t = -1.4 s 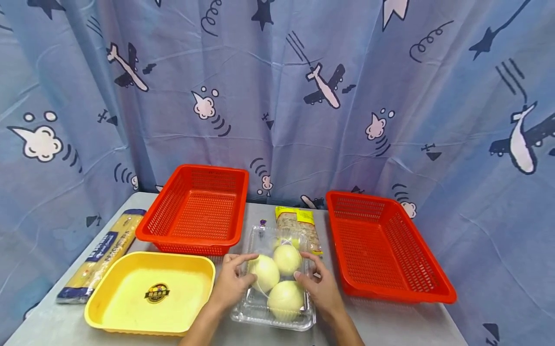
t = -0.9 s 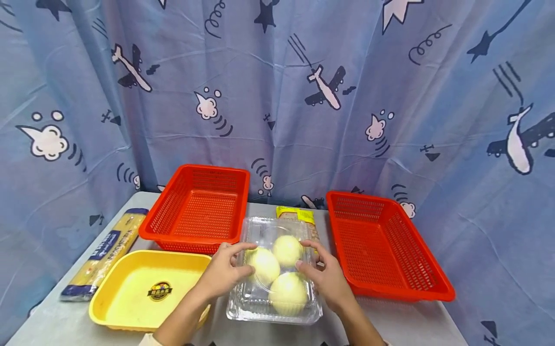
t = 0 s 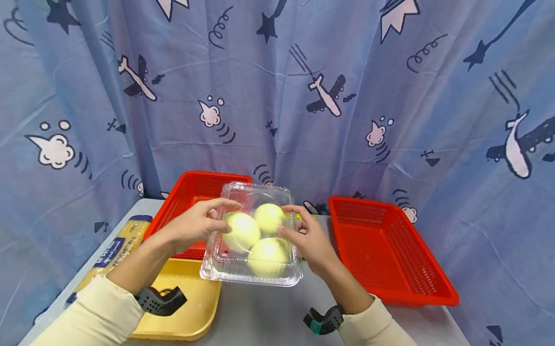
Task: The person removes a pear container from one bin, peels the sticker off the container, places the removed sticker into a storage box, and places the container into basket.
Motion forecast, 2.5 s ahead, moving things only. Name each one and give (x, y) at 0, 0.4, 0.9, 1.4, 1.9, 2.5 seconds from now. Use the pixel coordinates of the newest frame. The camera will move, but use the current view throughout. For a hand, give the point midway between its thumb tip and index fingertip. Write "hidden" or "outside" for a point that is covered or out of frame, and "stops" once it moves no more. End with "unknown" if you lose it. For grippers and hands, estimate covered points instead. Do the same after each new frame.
clear plastic container of pears: (254, 235) (237, 212) (221, 196) (213, 198) (207, 207) (204, 215)
left hand: (244, 217) (230, 195) (215, 180) (207, 186) (200, 195) (196, 206)
right hand: (289, 219) (273, 197) (252, 185) (240, 189) (234, 199) (230, 209)

